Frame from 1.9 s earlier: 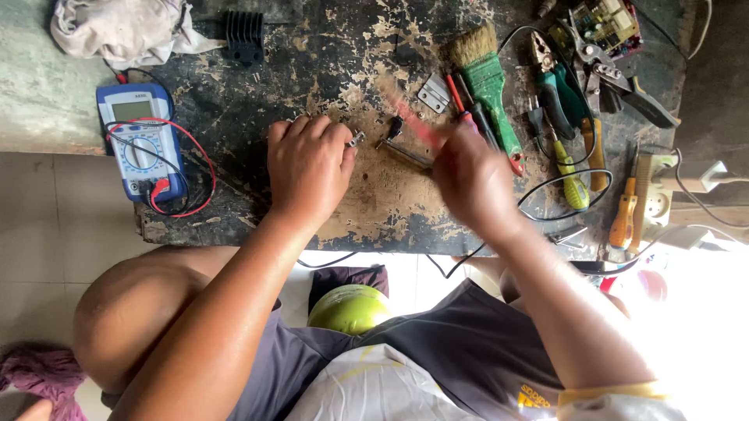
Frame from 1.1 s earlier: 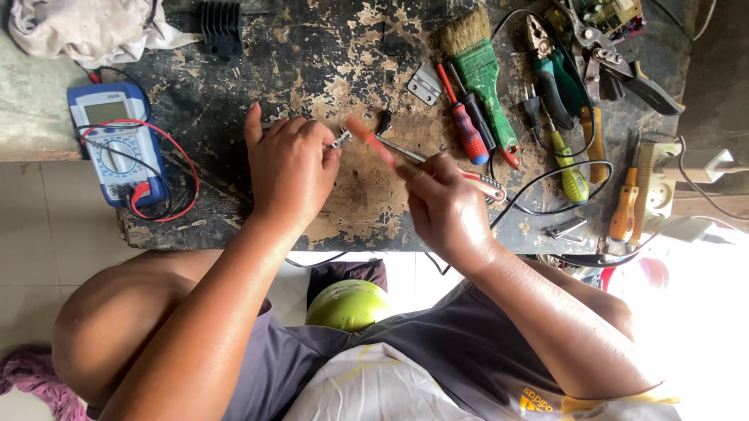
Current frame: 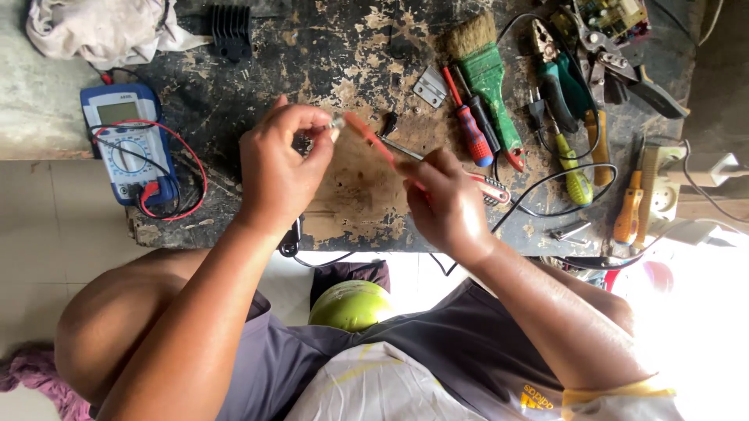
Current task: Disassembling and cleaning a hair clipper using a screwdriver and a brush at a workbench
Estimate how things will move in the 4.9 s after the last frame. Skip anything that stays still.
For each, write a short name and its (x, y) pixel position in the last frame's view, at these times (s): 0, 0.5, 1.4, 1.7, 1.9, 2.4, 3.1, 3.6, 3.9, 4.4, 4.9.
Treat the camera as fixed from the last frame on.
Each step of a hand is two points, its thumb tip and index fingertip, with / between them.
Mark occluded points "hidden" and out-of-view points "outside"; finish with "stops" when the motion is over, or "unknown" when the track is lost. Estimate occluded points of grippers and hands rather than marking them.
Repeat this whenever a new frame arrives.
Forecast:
orange toothbrush: (391, 158) (379, 145) (391, 124) (385, 137) (398, 127) (388, 120) (373, 125) (371, 123) (373, 133) (385, 149) (400, 127)
small metal clipper plate: (336, 124) (322, 111) (330, 106) (325, 104) (326, 107) (362, 142) (357, 151) (358, 146) (333, 131) (333, 123) hidden
left hand: (330, 130)/(329, 123) (324, 120)/(316, 103) (329, 122)/(317, 111) (322, 122)/(312, 109) (323, 126)/(313, 113) (345, 155)/(352, 147) (348, 161)/(352, 148) (353, 158)/(355, 151) (324, 139)/(326, 129) (312, 132)/(316, 134) (324, 134)/(325, 133)
right hand: (405, 178)/(397, 167) (400, 165)/(387, 151) (406, 150)/(398, 137) (405, 160)/(390, 147) (408, 148)/(398, 133) (387, 148)/(389, 127) (364, 147)/(364, 145) (355, 152)/(362, 152) (376, 149)/(373, 152) (389, 165)/(390, 158) (402, 147)/(400, 149)

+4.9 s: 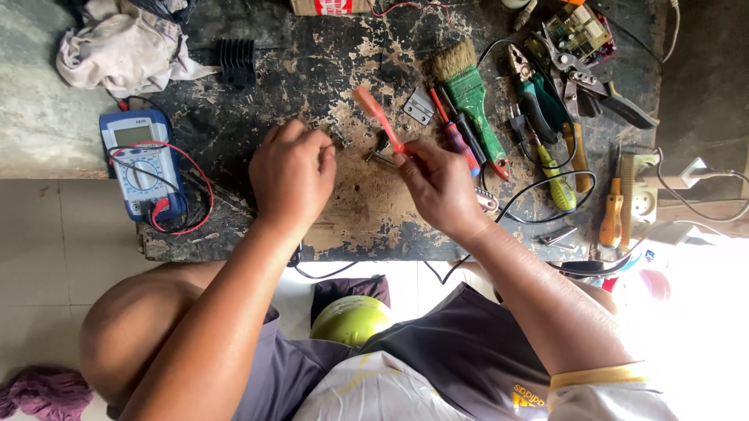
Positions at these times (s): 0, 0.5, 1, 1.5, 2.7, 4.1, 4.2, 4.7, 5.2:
orange toothbrush: (394, 141) (399, 145) (401, 151) (409, 158) (382, 156) (381, 157) (382, 158) (385, 151) (376, 157)
small metal clipper plate: hidden hidden hidden (349, 131) (331, 136) (332, 137) (334, 143) (333, 132) (332, 119)
left hand: (325, 149)/(326, 148) (342, 148)/(328, 143) (341, 139)/(328, 137) (343, 142)/(342, 137) (325, 142)/(319, 143) (324, 133)/(322, 132) (329, 135)/(329, 136) (326, 130)/(323, 132) (327, 127)/(319, 131)
right hand: (397, 159)/(395, 162) (400, 156)/(400, 158) (402, 163)/(402, 165) (408, 167)/(406, 162) (378, 163)/(376, 182) (382, 161)/(382, 165) (382, 162)/(382, 164) (386, 157)/(385, 160) (379, 163)/(376, 175)

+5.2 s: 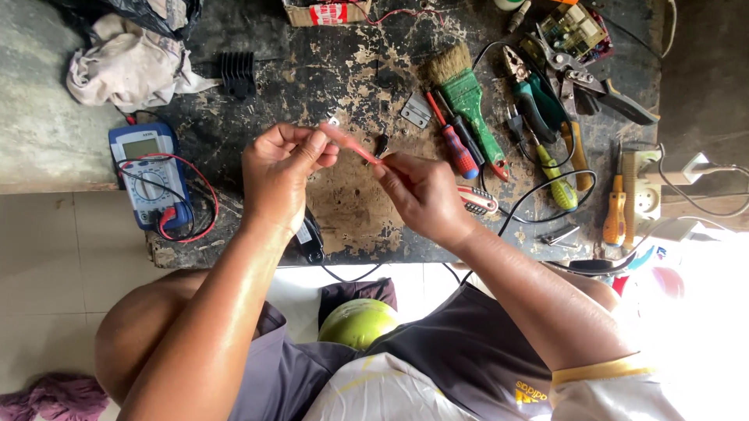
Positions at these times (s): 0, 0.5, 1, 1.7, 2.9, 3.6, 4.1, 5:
orange toothbrush: (374, 161) (386, 155) (385, 162) (390, 158) (382, 165) (379, 165) (387, 163) (388, 166)
small metal clipper plate: (330, 125) (333, 128) (334, 144) (336, 153) (320, 143) (325, 155) (334, 160) (343, 171)
left hand: (325, 133)/(318, 138) (326, 138)/(319, 137) (336, 155)/(328, 150) (338, 163)/(329, 161) (319, 154)/(317, 143) (327, 155)/(326, 150) (332, 161)/(328, 155) (341, 166)/(340, 168)
right hand: (377, 167)/(375, 179) (376, 156)/(375, 174) (389, 169)/(386, 181) (394, 172)/(390, 176) (387, 169)/(386, 176) (381, 172)/(385, 173) (390, 172)/(392, 173) (391, 182)/(401, 183)

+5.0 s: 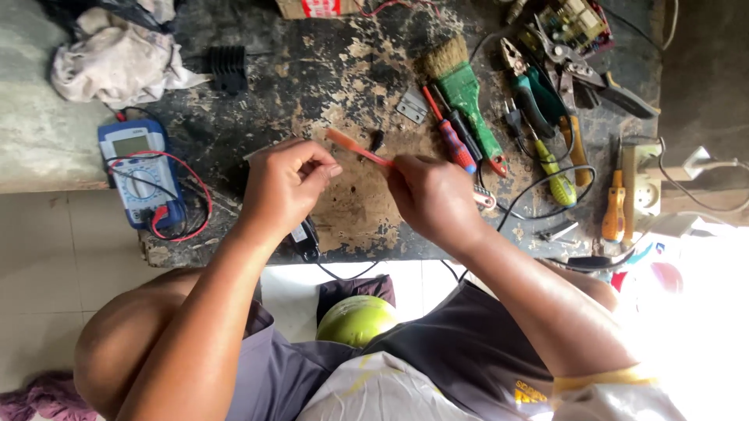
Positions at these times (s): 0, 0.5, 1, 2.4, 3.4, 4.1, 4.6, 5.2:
orange toothbrush: (384, 163) (392, 164) (381, 194) (388, 199) (368, 158) (350, 164) (357, 159) (361, 188)
small metal clipper plate: (337, 168) (349, 186) (345, 183) (342, 174) (348, 178) (345, 170) (353, 171) (328, 139)
left hand: (335, 163)/(334, 165) (341, 186)/(342, 185) (337, 181)/(333, 190) (334, 178)/(329, 186) (336, 183)/(341, 179) (336, 164)/(335, 155) (350, 173)/(347, 170) (319, 152)/(315, 145)
right hand: (386, 179)/(397, 179) (398, 178)/(401, 169) (394, 217)/(378, 191) (410, 227)/(390, 198) (371, 184)/(367, 168) (347, 188)/(345, 183) (346, 181)/(347, 177) (364, 201)/(368, 194)

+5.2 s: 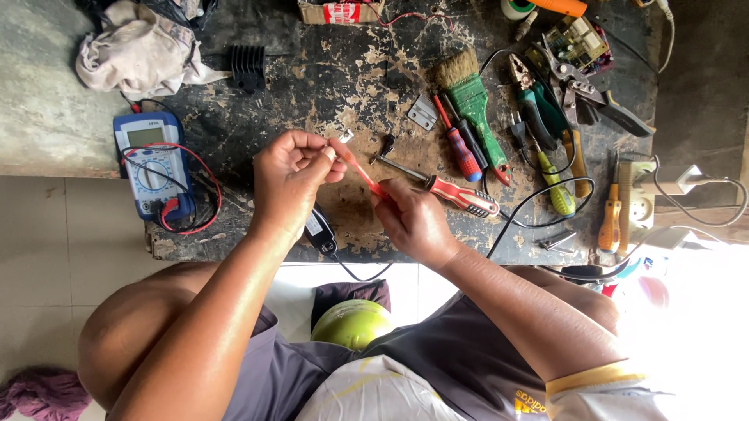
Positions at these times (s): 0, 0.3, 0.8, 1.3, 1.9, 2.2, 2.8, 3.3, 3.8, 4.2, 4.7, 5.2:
orange toothbrush: (374, 187) (379, 180) (375, 182) (381, 186) (404, 185) (403, 189) (451, 132) (446, 136) stops
small metal clipper plate: (343, 139) (330, 153) (345, 178) (345, 179) (321, 161) (316, 141) (316, 147) (321, 165) (338, 180) (334, 188) (323, 192) (329, 173)
left hand: (333, 151)/(329, 145) (327, 157)/(322, 152) (340, 184)/(343, 177) (340, 185)/(341, 178) (316, 170)/(317, 166) (311, 151)/(310, 148) (315, 155)/(311, 153) (314, 160)/(310, 157) (334, 181)/(327, 173) (325, 191)/(323, 184) (269, 174)/(249, 154) (261, 171)/(209, 131)
right hand: (373, 201)/(377, 195) (387, 198)/(386, 187) (381, 196)/(382, 191) (389, 202)/(392, 198) (411, 199)/(407, 189) (412, 203)/(405, 186) (449, 150)/(457, 128) (355, 179)/(355, 160) (339, 187)/(339, 181) (340, 191)/(326, 177) (337, 196)/(330, 181) (339, 186)/(338, 172)

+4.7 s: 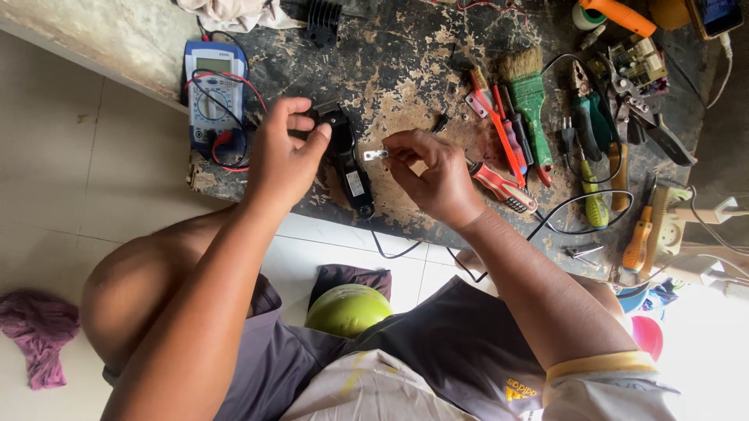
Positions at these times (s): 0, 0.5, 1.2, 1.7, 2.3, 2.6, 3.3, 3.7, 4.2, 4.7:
small metal clipper plate: (376, 154) (382, 139) (393, 157) (404, 146) (416, 148) (416, 144) (404, 126) (403, 136) (402, 143) (398, 148)
black hair clipper: (346, 161) (346, 161) (346, 161) (346, 161) (346, 161) (349, 159) (384, 157) (380, 167) stops
dirty white rag: (232, 9) (232, 9) outside outside outside stops
left hand: (324, 128)/(306, 106) (320, 121)/(283, 69) (236, 4)/outside outside (281, 59)/(255, 19) (361, 133)/(307, 119) (407, 150)/(398, 113) (401, 165)/(382, 133) (404, 158)/(386, 130) (405, 150)/(387, 120)
right hand: (388, 161)/(386, 144) (390, 153)/(391, 139) (411, 158)/(408, 155) (417, 152)/(412, 144) (415, 153)/(415, 143) (412, 152)/(414, 139) (413, 138)/(419, 123) (411, 145)/(416, 131) (410, 154)/(413, 138) (410, 160)/(410, 147)

